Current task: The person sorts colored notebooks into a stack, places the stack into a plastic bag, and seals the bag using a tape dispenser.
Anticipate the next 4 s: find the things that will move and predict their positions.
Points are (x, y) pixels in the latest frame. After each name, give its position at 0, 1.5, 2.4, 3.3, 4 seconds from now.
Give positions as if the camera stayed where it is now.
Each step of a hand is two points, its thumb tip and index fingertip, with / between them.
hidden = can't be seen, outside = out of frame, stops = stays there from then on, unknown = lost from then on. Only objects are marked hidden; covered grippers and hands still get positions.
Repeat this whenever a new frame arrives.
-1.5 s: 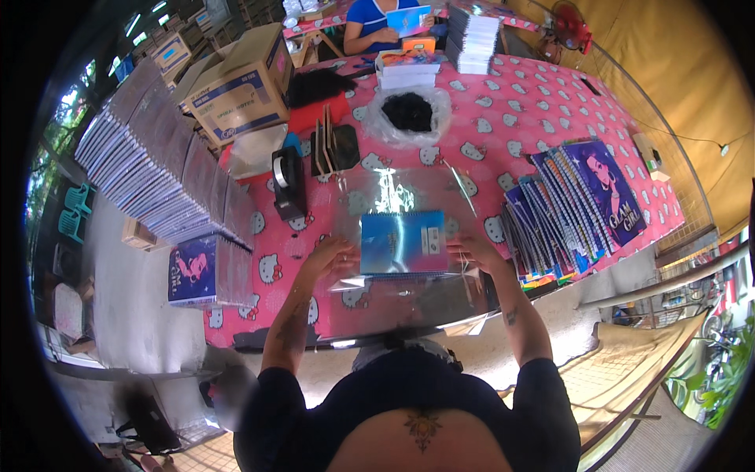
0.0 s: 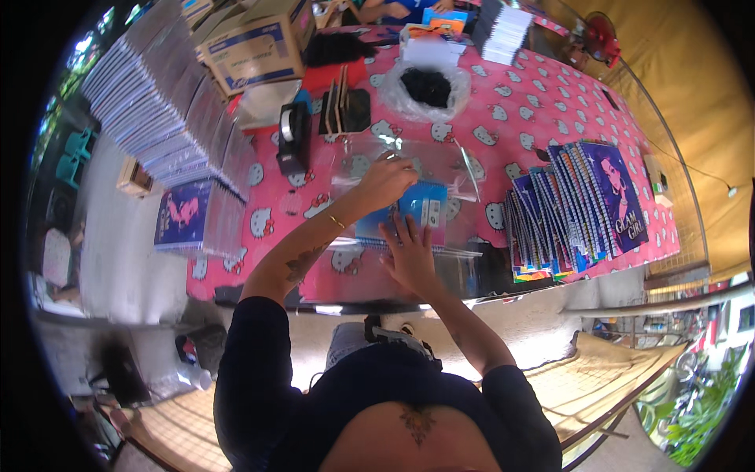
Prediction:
stack of spiral notebooks: (401, 215) (399, 214) (404, 211) (389, 195) (375, 194)
clear plastic wrap: (403, 210) (398, 211) (404, 212) (390, 192) (374, 187)
left hand: (408, 186)/(412, 179) (287, 177)/(279, 171) (406, 213)/(398, 222) (353, 218)/(352, 199) (285, 165)/(285, 164)
right hand: (384, 259)/(385, 226) (413, 254)/(416, 227) (410, 254)/(415, 229) (434, 151)/(425, 159) (373, 209)/(369, 171)

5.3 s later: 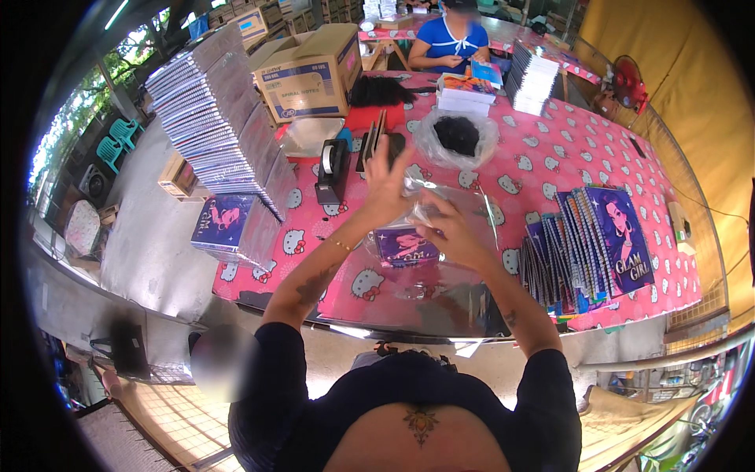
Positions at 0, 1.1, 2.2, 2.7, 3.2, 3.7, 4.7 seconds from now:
stack of spiral notebooks: (407, 240) (415, 242) (410, 236) (407, 235) (414, 235) (427, 228) (383, 251)
clear plastic wrap: (408, 229) (415, 233) (410, 228) (407, 227) (416, 228) (427, 225) (384, 243)
left hand: (419, 195)/(411, 146) (393, 234)/(392, 214) (319, 185)/(321, 186) (384, 187)/(379, 181) (414, 202)/(410, 184) (403, 242)/(388, 212) (321, 198)/(321, 196)
right hand: (420, 236)/(413, 213) (422, 232)/(421, 219) (424, 209)/(423, 202) (423, 210)/(421, 197) (424, 207)/(430, 185) (444, 246)/(418, 238) (379, 248)/(382, 228)

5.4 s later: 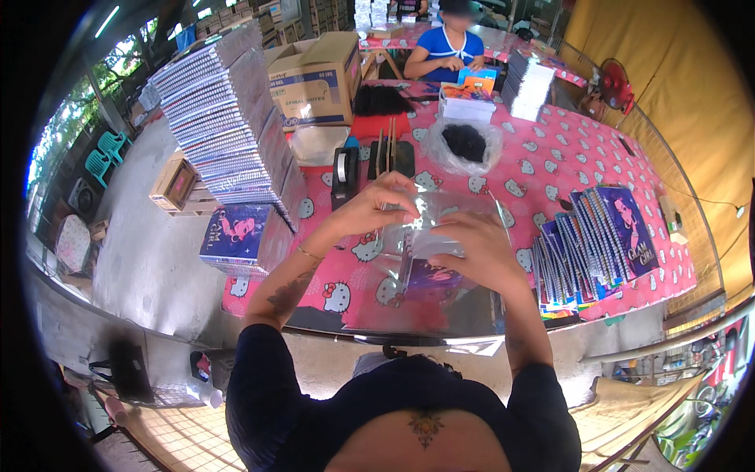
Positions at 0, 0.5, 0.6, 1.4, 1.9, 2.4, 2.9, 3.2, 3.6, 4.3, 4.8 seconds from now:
stack of spiral notebooks: (436, 260) (439, 256) (442, 257) (449, 258) (449, 258) (454, 256) (448, 261) (441, 262) (441, 255) (441, 251) (441, 257)
clear plastic wrap: (435, 247) (440, 244) (441, 245) (448, 246) (448, 246) (453, 242) (446, 251) (440, 252) (439, 246) (439, 243) (441, 249)
left hand: (410, 223)/(417, 216) (434, 218)/(439, 213) (414, 213)/(417, 205) (538, 332)/(544, 304) (547, 312)/(544, 304) (432, 218)/(429, 197) (426, 249)/(430, 227) (427, 258)/(430, 234) (436, 226)/(434, 225) (334, 206)/(336, 207) (426, 230)/(421, 227)
right hand: (443, 254)/(448, 223) (451, 275)/(440, 248) (452, 275)/(441, 249) (519, 80)/(502, 70) (543, 60)/(529, 52) (438, 216)/(436, 205) (458, 251)/(447, 221) (451, 255)/(450, 240) (449, 234)/(447, 219) stops

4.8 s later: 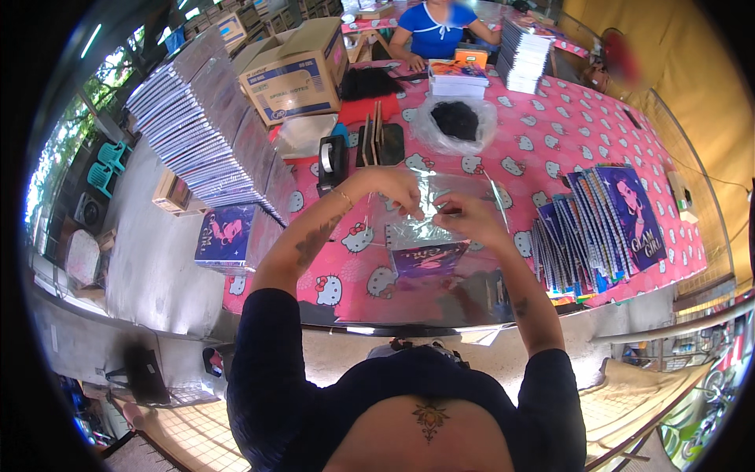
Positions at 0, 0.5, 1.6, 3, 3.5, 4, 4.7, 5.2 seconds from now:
stack of spiral notebooks: (427, 248) (418, 241) (220, 228) stops
clear plastic wrap: (427, 238) (417, 234) (223, 229) stops
stack of spiral notebooks: (621, 219) (621, 219) (621, 219) (437, 228) (296, 275) (295, 277) (297, 275) (391, 255)
left hand: (413, 218)/(408, 215) (400, 264)/(388, 233) (355, 178)/(333, 159) (415, 271)/(397, 233) (291, 302)/(270, 280) (290, 298)/(268, 272) (296, 290)/(270, 253) (368, 252)/(365, 250)
right hand: (434, 220)/(433, 207) (437, 242)/(445, 205) (643, 220)/(655, 193) (492, 267)/(499, 190) (313, 288)/(314, 242) (302, 286)/(305, 242) (304, 283)/(303, 236) (430, 269)/(433, 253)

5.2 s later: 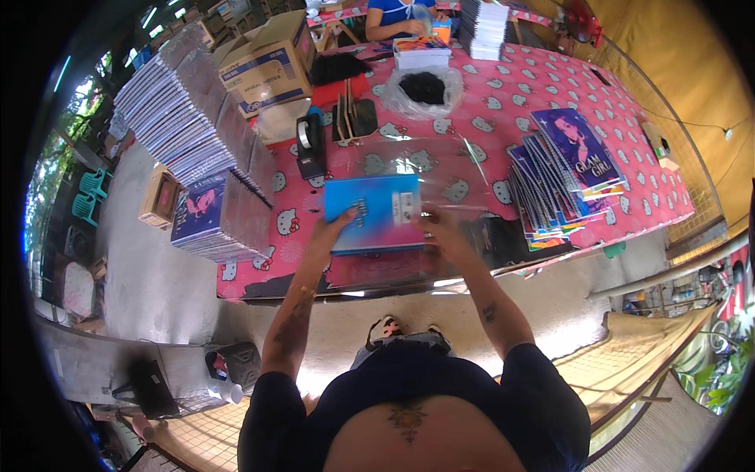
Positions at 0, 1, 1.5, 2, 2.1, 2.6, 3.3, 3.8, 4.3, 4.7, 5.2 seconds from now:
stack of spiral notebooks: (374, 214) (414, 199) stops
clear plastic wrap: (413, 195) (414, 221) (411, 203) (416, 197) (416, 200) (415, 196) (417, 196) (414, 204) stops
left hand: (351, 212)/(349, 214) (372, 265)/(372, 263) (370, 195)/(369, 192) (409, 151)/(407, 149) (416, 155)/(415, 153) (419, 149)/(423, 139) (420, 194)/(427, 184) (421, 208)/(424, 202) (383, 213)/(378, 195) (304, 155)/(306, 159) (361, 183)/(361, 187)
right hand: (413, 221)/(415, 208) (452, 263)/(450, 259) (437, 232)/(438, 216) (405, 243)/(411, 219) (407, 242)/(411, 220) (410, 242)/(411, 220) (406, 238)/(410, 213) (415, 232)/(417, 208) (435, 233)/(437, 207) stops

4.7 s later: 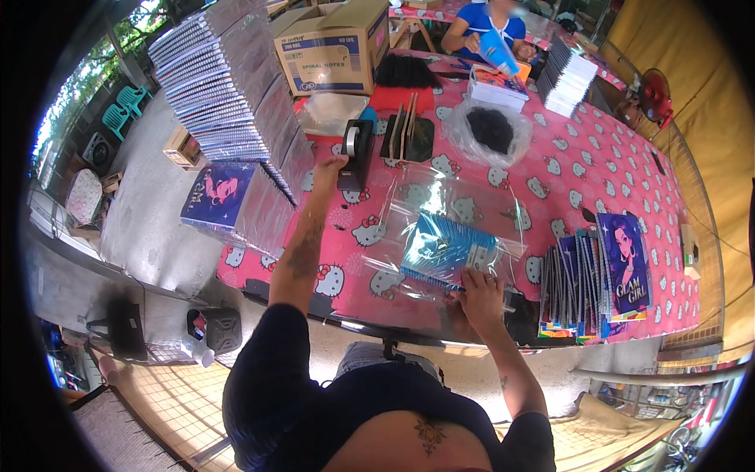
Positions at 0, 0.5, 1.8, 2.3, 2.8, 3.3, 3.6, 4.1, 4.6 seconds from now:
stack of spiral notebooks: (449, 251) (446, 252) (431, 231) (442, 246) (434, 240) (434, 243) (438, 245) (435, 246) (435, 238)
clear plastic wrap: (448, 249) (448, 252) (435, 227) (445, 239) (429, 231) (428, 232) (437, 233) (441, 234) (441, 223)
left hand: (343, 162)/(344, 166) (395, 216)/(394, 219) (398, 239)/(392, 208) (378, 201)/(372, 173) (339, 182)/(339, 183) (407, 196)/(418, 180) (420, 194)/(428, 189) (459, 218)/(470, 192) (433, 179)/(432, 173)
right hand: (455, 294)/(466, 270) (451, 293)/(462, 271) (472, 236)/(474, 205) (478, 256)/(487, 226) (420, 227)/(425, 197) (404, 228)/(414, 198) (474, 241)/(488, 217) (452, 265)/(448, 236) (450, 181)/(451, 175)

